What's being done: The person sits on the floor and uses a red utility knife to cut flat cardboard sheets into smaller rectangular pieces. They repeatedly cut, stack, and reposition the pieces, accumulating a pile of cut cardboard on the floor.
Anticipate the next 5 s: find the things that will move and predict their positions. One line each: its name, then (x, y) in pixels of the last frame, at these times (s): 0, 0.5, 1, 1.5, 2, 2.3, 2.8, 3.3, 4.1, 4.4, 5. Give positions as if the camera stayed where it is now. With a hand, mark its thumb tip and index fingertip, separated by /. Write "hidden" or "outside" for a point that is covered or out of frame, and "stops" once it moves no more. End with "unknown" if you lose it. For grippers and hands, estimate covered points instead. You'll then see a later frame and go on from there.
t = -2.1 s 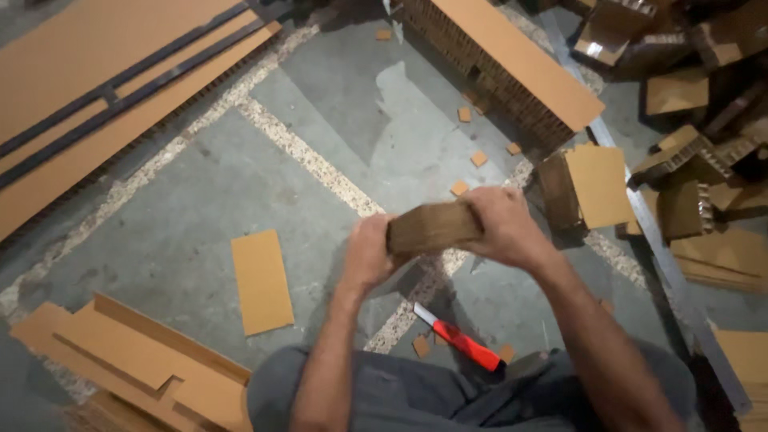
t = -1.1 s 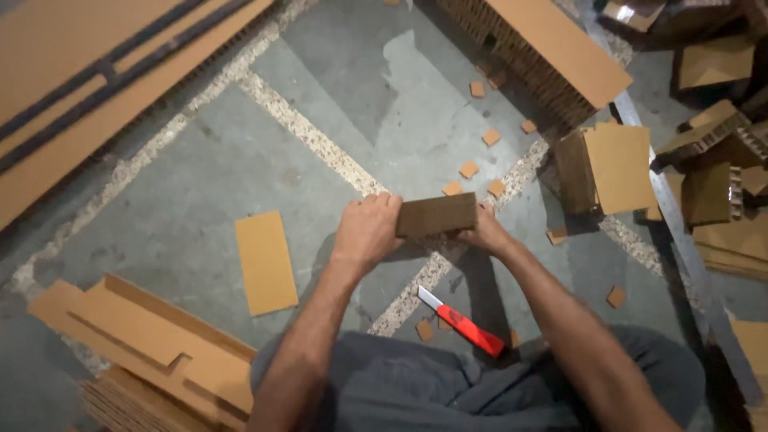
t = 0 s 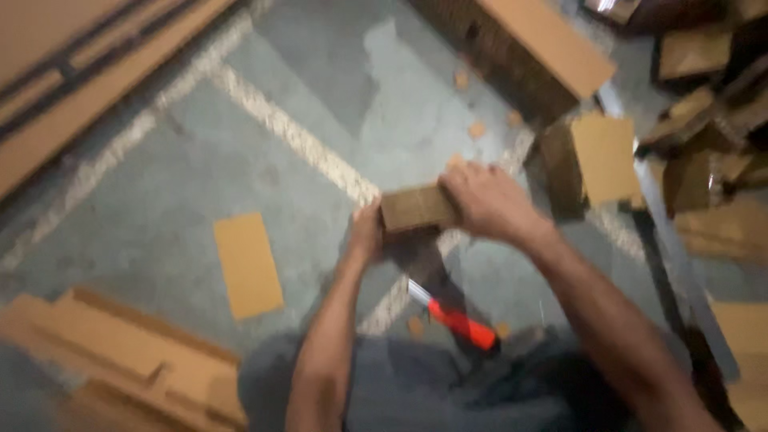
narrow rectangular cardboard template: (247, 265) (247, 265) (247, 265) (247, 265) (247, 265) (247, 265) (269, 264) (379, 213) (388, 226) stops
left hand: (405, 226)/(397, 204) (391, 217)/(382, 186) (391, 207)/(388, 196) (393, 206)/(383, 195) (392, 206)/(386, 169) (278, 248)/(249, 230) (253, 256)/(246, 254) (356, 209)/(356, 206) (384, 233)/(375, 227) (380, 226)/(360, 214) (374, 227)/(365, 214)
right hand: (441, 228)/(442, 188) (450, 204)/(446, 192) (447, 209)/(447, 209) (445, 211)/(474, 179) (419, 229)/(409, 207) (420, 227)/(412, 210) (419, 225)/(409, 208) (417, 222)/(412, 196) (424, 270)/(404, 213) stops

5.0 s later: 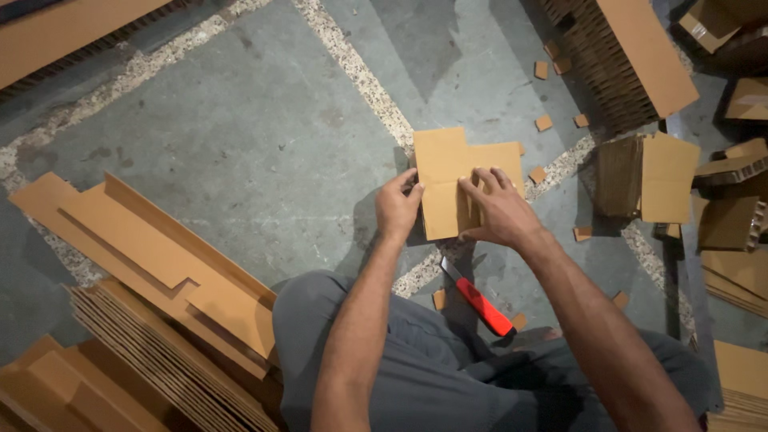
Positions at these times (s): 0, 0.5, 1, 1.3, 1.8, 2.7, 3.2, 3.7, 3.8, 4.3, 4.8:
red utility knife: (478, 300) (478, 300) (478, 300) (478, 300) (465, 289) (483, 192) (473, 186) (477, 202) (478, 210) (482, 249) (497, 289)
left hand: (421, 184)/(413, 170) (422, 183)/(417, 169) (441, 198)/(436, 157) (446, 217)/(447, 165) (446, 217)/(450, 157) (447, 193)/(453, 161) (452, 189)/(451, 164) (449, 196)/(450, 163) (448, 194)/(451, 163) stops
right hand: (468, 241)/(462, 179) (465, 242)/(461, 179) (467, 243)/(460, 184) (467, 237)/(462, 180) (465, 296)/(473, 286) (484, 217)/(492, 180) (477, 206)/(478, 172) (482, 227)/(479, 189) (484, 233)/(480, 196) (485, 273)/(487, 236) (499, 314)/(497, 272)

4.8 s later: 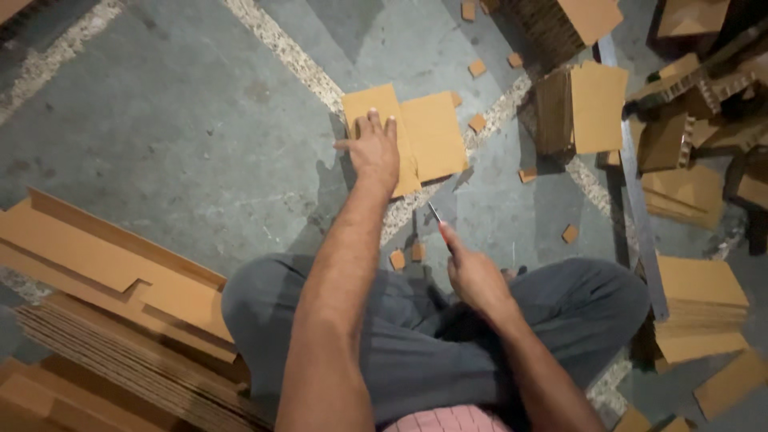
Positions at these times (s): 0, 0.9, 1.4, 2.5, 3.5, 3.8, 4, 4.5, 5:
red utility knife: (448, 234) (517, 166) (413, 130) (429, 189) (431, 209) (439, 208) (441, 211) (466, 199) (420, 53)
left hand: (386, 146)/(389, 117) (385, 146)/(388, 116) (392, 144)/(388, 116) (387, 143)/(390, 112) (386, 140)/(388, 111) (386, 138)/(388, 111) (386, 137)/(388, 110) (391, 172)/(388, 105) (386, 143)/(385, 94)
right hand: (451, 257)/(445, 217) (494, 173)/(503, 167) (420, 163)/(415, 123) (437, 216)/(431, 177) (436, 234)/(431, 195) (440, 235)/(436, 195) (444, 240)/(441, 200) (473, 207)/(448, 194) (423, 65)/(422, 61)

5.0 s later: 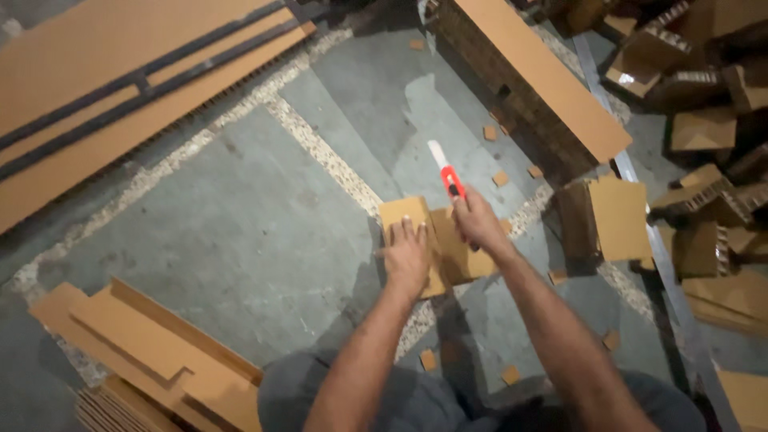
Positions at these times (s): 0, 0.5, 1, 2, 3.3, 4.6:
red utility knife: (454, 187) (412, 144) (465, 109) (333, 193) (326, 165) (452, 247)
left hand: (423, 259)/(422, 217) (419, 250)/(420, 220) (416, 246)/(416, 217) (419, 247)/(416, 222) (420, 260)/(415, 237) (430, 255)/(428, 223)
right hand: (456, 195)/(455, 190) (426, 163)/(414, 140) (464, 120)/(463, 103) (351, 201)/(332, 184) (348, 186)/(335, 163) (460, 280)/(457, 242)

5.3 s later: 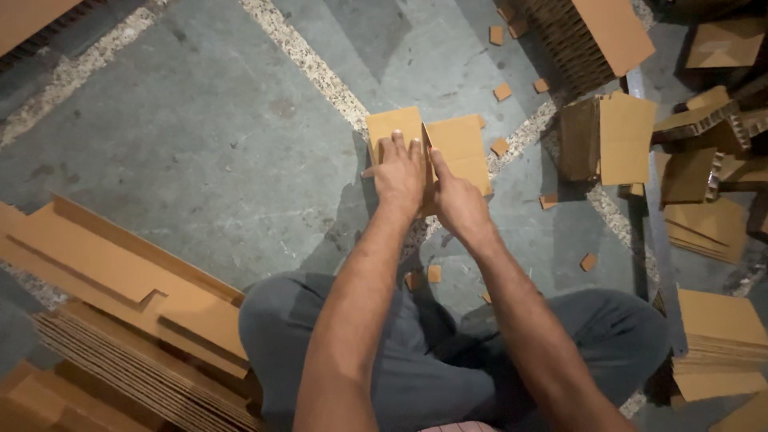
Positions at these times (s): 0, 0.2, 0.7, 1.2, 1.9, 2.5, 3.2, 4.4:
red utility knife: (434, 158) (435, 159) (446, 198) (451, 227) (451, 234) (451, 230) (453, 235) (432, 157)
left hand: (415, 170)/(414, 138) (415, 171)/(413, 138) (413, 186)/(413, 140) (413, 169)/(415, 140) (411, 170)/(415, 138) (410, 202)/(413, 138) (410, 203)/(413, 136) (411, 171)/(410, 140)
right hand: (439, 186)/(437, 148) (440, 194)/(436, 152) (452, 236)/(447, 189) (459, 260)/(450, 215) (459, 266)/(453, 223) (459, 267)/(452, 223) (460, 268)/(455, 225) (434, 188)/(436, 148)

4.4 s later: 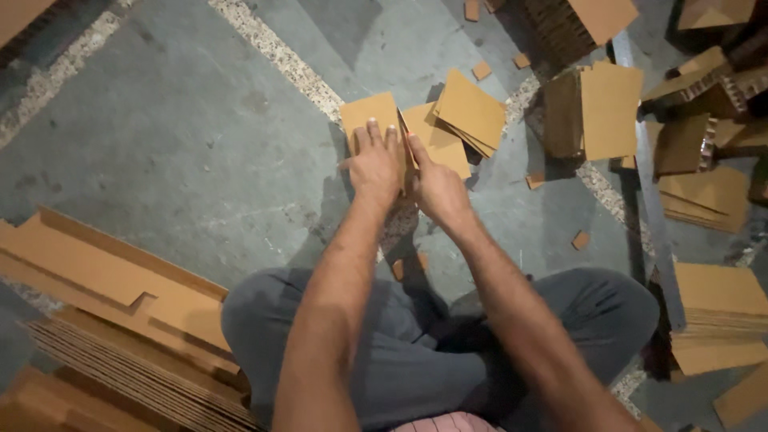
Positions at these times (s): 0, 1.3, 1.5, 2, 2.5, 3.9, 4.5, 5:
red utility knife: (412, 144) (434, 215) (433, 212) (435, 218) (442, 225) (413, 140) (409, 150) (427, 194)
left hand: (394, 160)/(391, 128) (398, 192)/(390, 123) (397, 195)/(388, 123) (396, 192)/(390, 120) (396, 193)/(385, 119) (390, 160)/(391, 118) (389, 170)/(387, 122) (402, 196)/(391, 121)
right hand: (416, 176)/(415, 134) (445, 249)/(435, 204) (441, 252)/(434, 206) (439, 248)/(432, 206) (454, 260)/(440, 212) (404, 184)/(413, 134) (406, 185)/(411, 142) (442, 232)/(430, 191)

